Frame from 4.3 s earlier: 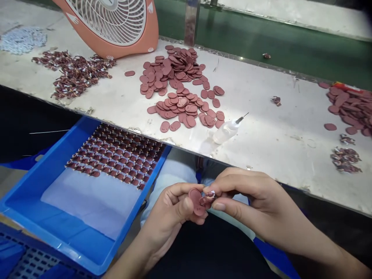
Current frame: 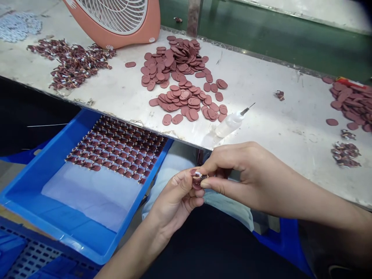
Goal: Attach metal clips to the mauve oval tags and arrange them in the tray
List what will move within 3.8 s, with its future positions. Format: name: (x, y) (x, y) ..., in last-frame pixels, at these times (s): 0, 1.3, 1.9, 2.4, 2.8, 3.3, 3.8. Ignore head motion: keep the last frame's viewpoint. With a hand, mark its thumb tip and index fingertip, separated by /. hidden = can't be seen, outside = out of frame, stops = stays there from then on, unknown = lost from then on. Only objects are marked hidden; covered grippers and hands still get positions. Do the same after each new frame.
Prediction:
mauve oval tag: (196, 179) (180, 170) (139, 148) (84, 180) (93, 175) (95, 174) hidden
small metal clip: (199, 177) (183, 163) (130, 159) (89, 174) (91, 178) (92, 175) hidden
left hand: (193, 172)/(198, 177) (174, 162)/(188, 171) (164, 161)/(162, 165) (95, 172)/(94, 175) (100, 175)/(96, 175) (101, 174)/(96, 173) (94, 159)/(87, 157)
right hand: (206, 179)/(200, 184) (190, 173)/(186, 173) (171, 166)/(158, 159) (183, 176)/(172, 174) (189, 176)/(183, 174) (192, 176)/(187, 173) (226, 155)/(235, 145)

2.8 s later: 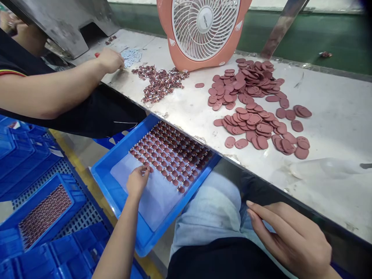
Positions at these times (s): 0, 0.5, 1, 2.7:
mauve oval tag: (145, 168) (146, 167) hidden (193, 182)
small metal clip: (144, 170) (144, 168) hidden (189, 177)
mauve oval tag: (230, 142) (230, 142) (230, 142) (295, 256)
needle-tip glue bottle: (323, 168) (323, 168) (323, 168) outside
left hand: (150, 170)/(146, 169) (150, 168)/(146, 167) (154, 158)/(149, 154) (294, 261)/(291, 243)
right hand: (252, 210)/(249, 208) (254, 210)/(253, 207) (313, 203)/(340, 198) (366, 240)/(344, 218)

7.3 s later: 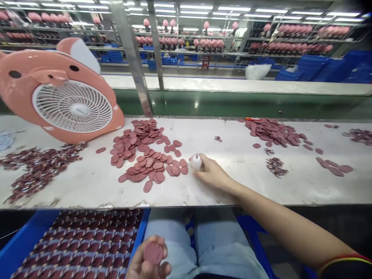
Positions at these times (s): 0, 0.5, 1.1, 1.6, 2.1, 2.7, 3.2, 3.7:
mauve oval tag: hidden hidden (164, 253) (169, 267) (172, 276) (173, 274) (173, 269) (176, 265)
small metal clip: (218, 139) (220, 140) (225, 162) (182, 242) (177, 257) (173, 267) (170, 265) (172, 260)
right hand: (192, 167)/(191, 160) (216, 138)/(215, 136) (224, 159)/(215, 159) (190, 249)/(183, 240) (192, 262)/(173, 255) (188, 275)/(177, 275) (185, 271)/(180, 277) (185, 266)/(180, 276)

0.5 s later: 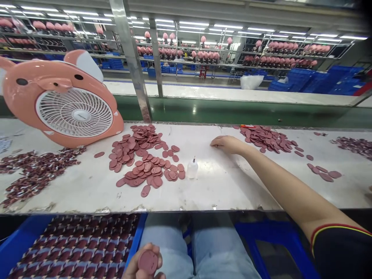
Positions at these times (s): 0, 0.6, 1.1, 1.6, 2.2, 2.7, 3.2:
mauve oval tag: hidden (160, 256) (164, 270) (168, 278) (169, 277) (169, 273) (172, 269)
small metal clip: (215, 145) (219, 165) (178, 242) (173, 257) (168, 267) (166, 266) (168, 262)
right hand: (212, 143)/(211, 141) (219, 163)/(210, 163) (186, 251)/(179, 242) (187, 264)/(169, 256) (183, 277)/(172, 277) (180, 272)/(175, 278) (180, 268)/(176, 278)

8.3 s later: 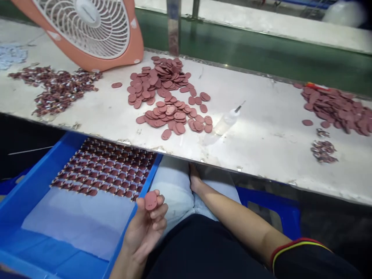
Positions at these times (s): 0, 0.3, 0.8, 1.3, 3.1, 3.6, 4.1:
mauve oval tag: (151, 201) (141, 198) (153, 186) (87, 209) (172, 181) (168, 189) (168, 194)
left hand: (141, 201)/(152, 196) (133, 200)/(144, 191) (144, 186)/(153, 180) (70, 216)/(94, 200) (167, 179)/(172, 176) (162, 189)/(175, 183) (162, 192)/(172, 187)
right hand: (181, 162)/(180, 160) (186, 172)/(186, 171) (193, 194)/(189, 193) (58, 95)/(65, 88) (205, 249)/(196, 243) unknown

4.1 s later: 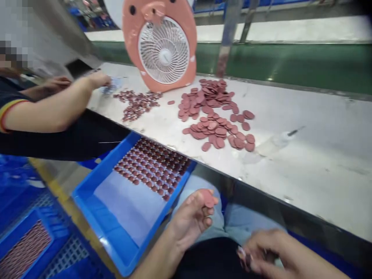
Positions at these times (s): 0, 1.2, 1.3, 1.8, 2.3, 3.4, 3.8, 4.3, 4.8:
mauve oval tag: (208, 198) (233, 220) (233, 221) (234, 221) (232, 219) (231, 222) stops
small metal clip: hidden (241, 218) (242, 220) (242, 221) (241, 220) (243, 228) (242, 230) (240, 228) (237, 229)
left hand: (203, 194)/(210, 193) (228, 210)/(234, 222) (229, 211)/(235, 223) (232, 213)/(236, 225) (231, 212)/(234, 223) (236, 222)/(233, 223) (236, 223)/(233, 225) (230, 216)/(232, 221) (225, 216)/(231, 223)

